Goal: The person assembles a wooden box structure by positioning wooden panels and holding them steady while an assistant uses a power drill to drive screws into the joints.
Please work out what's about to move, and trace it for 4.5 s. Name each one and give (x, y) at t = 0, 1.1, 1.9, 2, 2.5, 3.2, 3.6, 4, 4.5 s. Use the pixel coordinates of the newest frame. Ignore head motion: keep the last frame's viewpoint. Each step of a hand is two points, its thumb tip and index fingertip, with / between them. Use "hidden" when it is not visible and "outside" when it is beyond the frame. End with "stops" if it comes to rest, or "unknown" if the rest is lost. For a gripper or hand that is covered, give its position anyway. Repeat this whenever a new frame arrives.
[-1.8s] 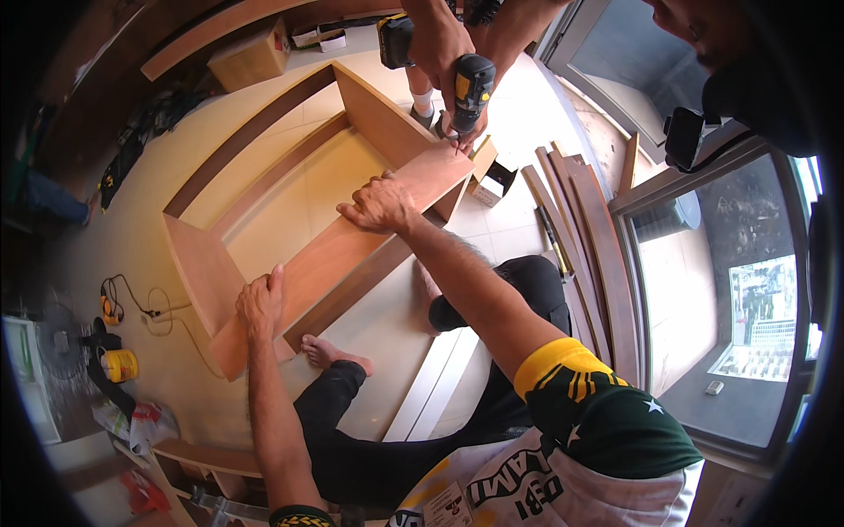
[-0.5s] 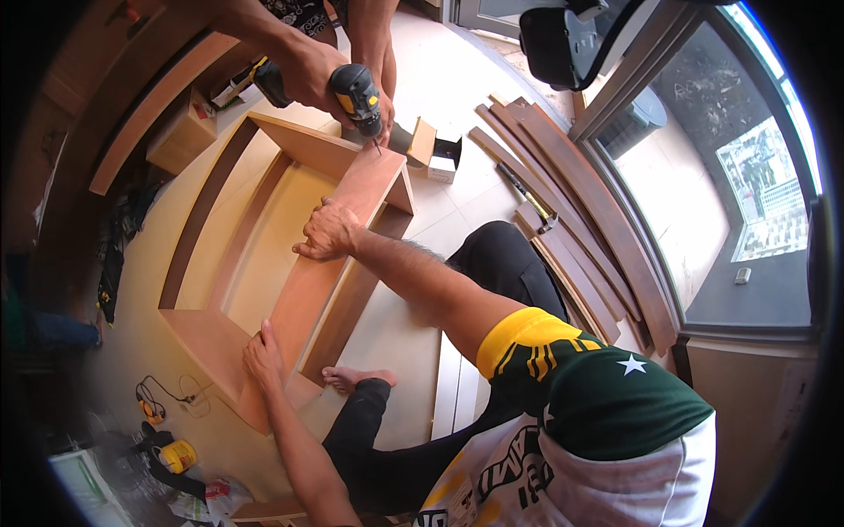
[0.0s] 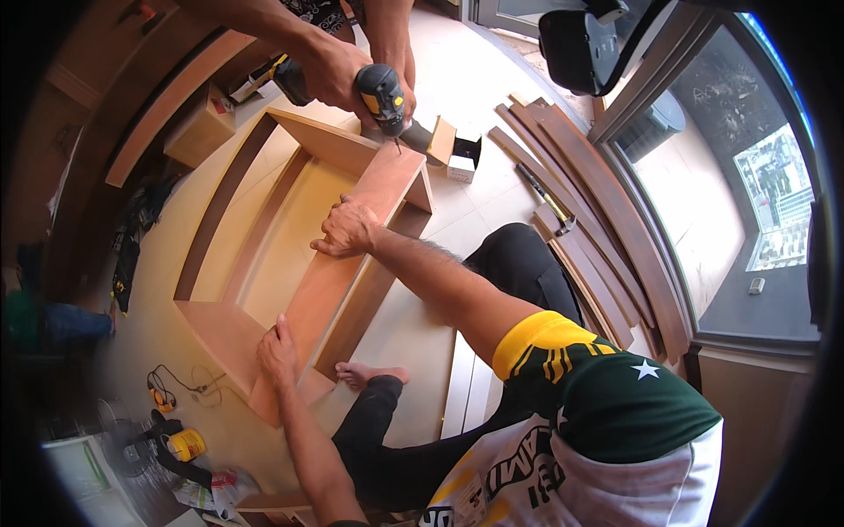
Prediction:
long reddish wooden plank: (332, 270) (328, 287) (329, 292) (329, 291) (329, 290) (320, 296) (319, 300) (317, 304) (313, 305)
left hand: (281, 316)/(283, 329) (286, 314)/(289, 332) (286, 314)/(288, 332) (286, 314)/(288, 332) (287, 314)/(289, 334) (279, 324)/(263, 327) (292, 410)/(280, 402) (291, 412)/(273, 409) (291, 409)/(274, 406)
right hand: (316, 246)/(343, 239) (319, 242)/(346, 231) (319, 241)/(346, 231) (320, 242)/(347, 232) (321, 241)/(348, 233) (330, 234)/(330, 227) (331, 225)/(330, 219) (331, 220)/(330, 210) (287, 329)/(291, 310)

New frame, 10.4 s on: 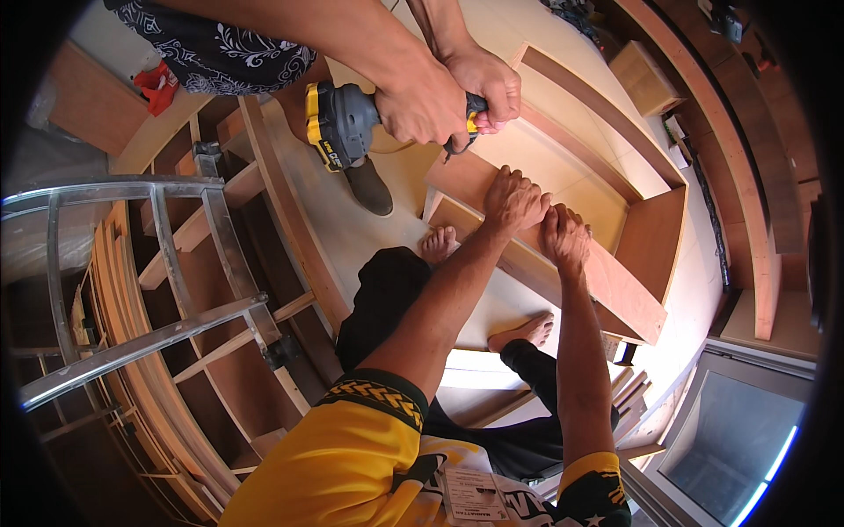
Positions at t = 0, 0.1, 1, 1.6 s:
long reddish wooden plank: (551, 235) (551, 234) (548, 239) (553, 254)
left hand: (549, 195)/(527, 197) (549, 195)/(527, 197) (547, 196)/(526, 198) (512, 137)/(508, 113)
right hand: (552, 215)/(556, 216) (552, 214)/(556, 216) (549, 215)/(554, 216) (640, 253)/(662, 250)

